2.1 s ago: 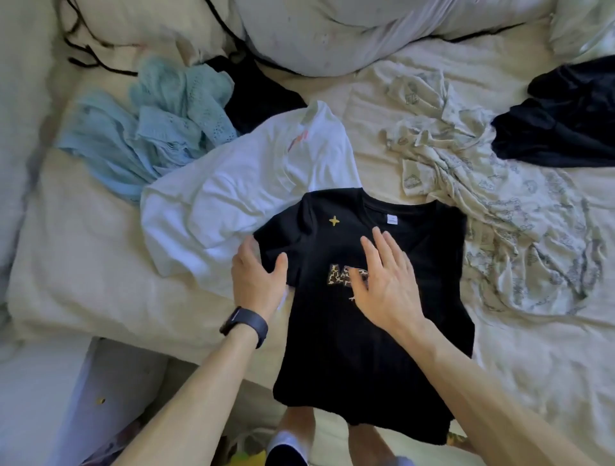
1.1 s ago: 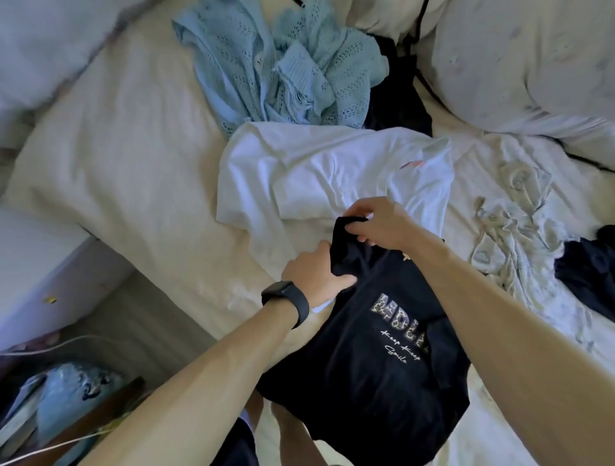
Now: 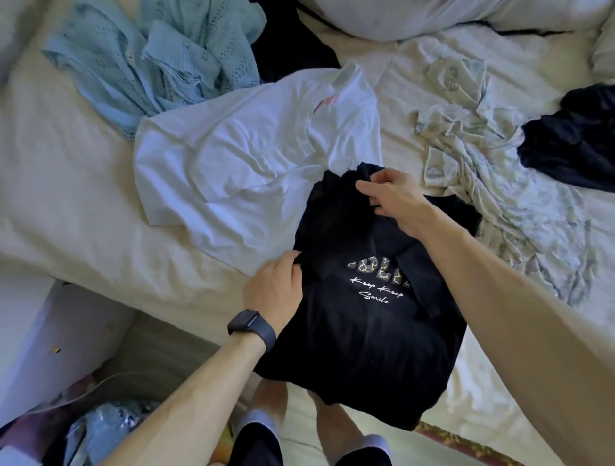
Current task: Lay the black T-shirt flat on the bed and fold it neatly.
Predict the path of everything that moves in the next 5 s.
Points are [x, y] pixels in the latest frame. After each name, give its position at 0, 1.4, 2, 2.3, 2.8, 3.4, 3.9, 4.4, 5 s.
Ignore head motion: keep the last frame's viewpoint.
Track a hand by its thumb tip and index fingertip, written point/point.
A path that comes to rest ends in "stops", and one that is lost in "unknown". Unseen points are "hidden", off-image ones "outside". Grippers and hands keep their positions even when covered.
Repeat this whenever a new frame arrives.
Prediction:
black T-shirt with lettering: [370, 298] [377, 296] [376, 300] [383, 346] [393, 439] [390, 302] [389, 293] [394, 295] [394, 297]
left hand: [293, 262]/[298, 248] [308, 317]/[297, 321] [261, 379]/[257, 384] [244, 415]/[244, 426] outside [320, 214]/[314, 225] [325, 203]/[315, 217] [304, 289]/[292, 296] [299, 311]/[277, 302]
right hand: [356, 183]/[369, 183] [402, 339]/[416, 338] [418, 429]/[417, 428] outside outside [506, 293]/[496, 297] [502, 268]/[493, 278] [456, 358]/[460, 363] [466, 385]/[464, 393]

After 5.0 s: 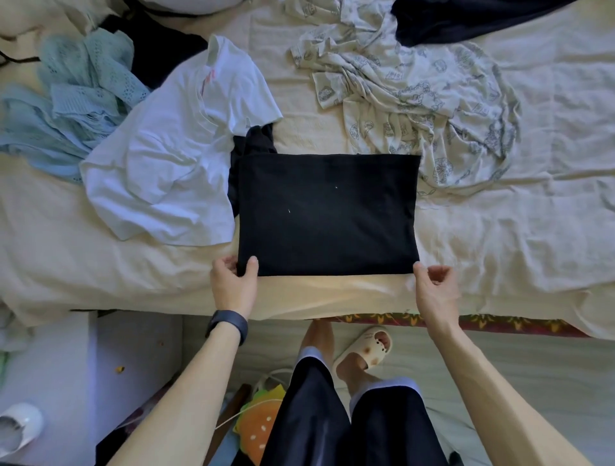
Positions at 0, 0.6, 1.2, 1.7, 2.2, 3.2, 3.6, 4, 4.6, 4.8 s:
black T-shirt with lettering: [328, 214] [331, 212] [326, 211] [322, 209] [287, 213] [282, 214] [282, 213] [278, 212] [282, 211] [284, 214]
left hand: [253, 258]/[236, 258] [284, 226]/[279, 196] [397, 263]/[399, 244] [363, 236]/[365, 238] [314, 251]/[314, 247] [246, 207]/[232, 200] [260, 171]/[249, 171] [254, 169]/[230, 166] [253, 253]/[253, 261] [253, 260]/[255, 267]
right hand: [418, 262]/[424, 271] [393, 208]/[406, 179] [449, 249]/[457, 220] [385, 177]/[385, 198] [343, 166]/[345, 167] [313, 224]/[328, 227] [313, 238]/[319, 240] [310, 250]/[321, 251] [324, 272]/[324, 270] [334, 272]/[331, 274]

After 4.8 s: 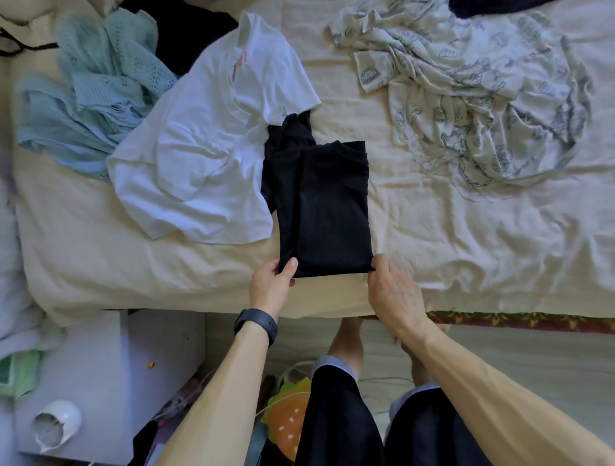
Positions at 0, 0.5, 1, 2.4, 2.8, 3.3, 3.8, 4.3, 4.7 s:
black T-shirt with lettering: [324, 209] [325, 211] [341, 234] [381, 249] [389, 254] [438, 284] outside hidden hidden
left hand: [292, 258]/[295, 266] [298, 260]/[295, 262] [315, 281]/[314, 279] [370, 205]/[363, 183] [363, 213]/[364, 198] [378, 229]/[387, 211] [555, 275]/[599, 246] unknown
right hand: [379, 271]/[376, 273] [366, 271]/[375, 265] [391, 271]/[388, 280] [394, 302]/[407, 302] [390, 291]/[399, 289] [412, 303]/[431, 295] outside unknown

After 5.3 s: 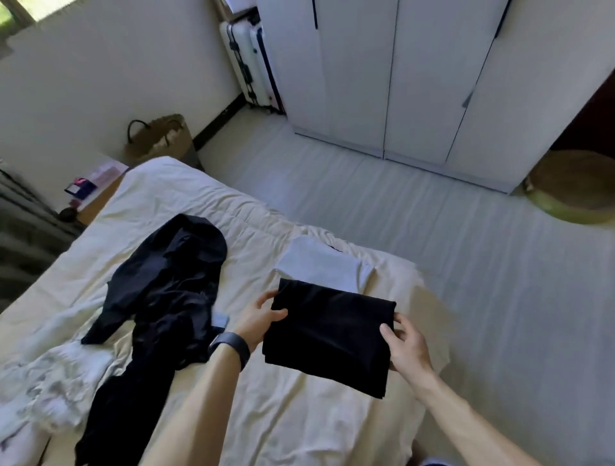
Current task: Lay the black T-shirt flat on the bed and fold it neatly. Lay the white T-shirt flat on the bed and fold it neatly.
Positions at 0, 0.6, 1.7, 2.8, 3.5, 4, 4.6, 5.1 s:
black T-shirt with lettering: [330, 333] [323, 269] [327, 270] [288, 278] stops
left hand: [286, 313]/[284, 294] [296, 248]/[298, 238] [314, 256]/[308, 241] outside unknown
right hand: [381, 326]/[380, 316] [352, 274]/[352, 271] [325, 295]/[329, 265] outside unknown

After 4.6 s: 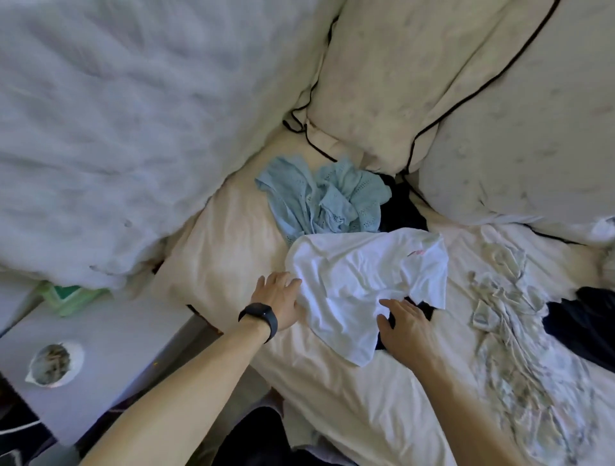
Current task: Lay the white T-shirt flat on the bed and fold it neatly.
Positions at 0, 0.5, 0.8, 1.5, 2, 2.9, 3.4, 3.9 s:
white T-shirt with pink lettering: [363, 283] [362, 275] [361, 279] outside outside outside outside outside
left hand: [293, 299]/[298, 281] [280, 290]/[284, 264] [277, 294]/[280, 269] outside unknown
right hand: [382, 317]/[383, 303] [339, 299]/[346, 280] [388, 291]/[381, 283] outside outside unknown

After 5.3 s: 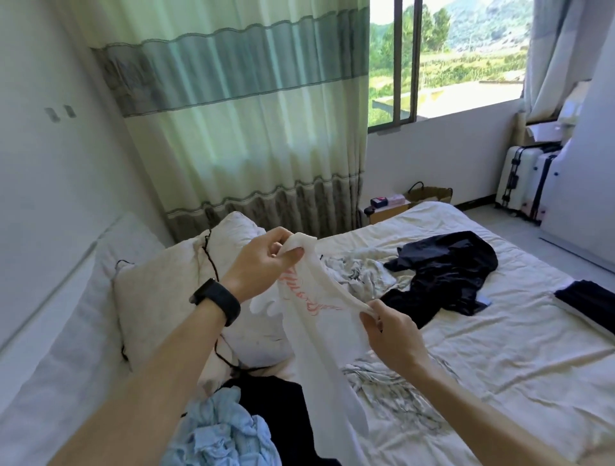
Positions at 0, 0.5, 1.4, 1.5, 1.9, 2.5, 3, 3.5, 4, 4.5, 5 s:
white T-shirt with pink lettering: [319, 341] [283, 356] [239, 434] [251, 421] [323, 395] outside outside [344, 459] [341, 457] [344, 452] [359, 435]
left hand: [301, 248]/[298, 249] [229, 345]/[232, 337] [205, 385]/[208, 391] [209, 358]/[195, 373] [232, 361]/[228, 365] outside [273, 411]/[265, 431] [290, 400]/[284, 408] [285, 399]/[280, 405] [359, 414]/[359, 397] [390, 387]/[387, 379]
right hand: [363, 314]/[371, 321] [336, 258]/[336, 262] [329, 339]/[328, 343] [334, 332]/[335, 339] [402, 318]/[407, 329] [505, 454]/[496, 445] [401, 378]/[405, 380] [361, 378]/[365, 374] [354, 378]/[365, 376] [376, 371]/[379, 371] [384, 412]/[395, 416]

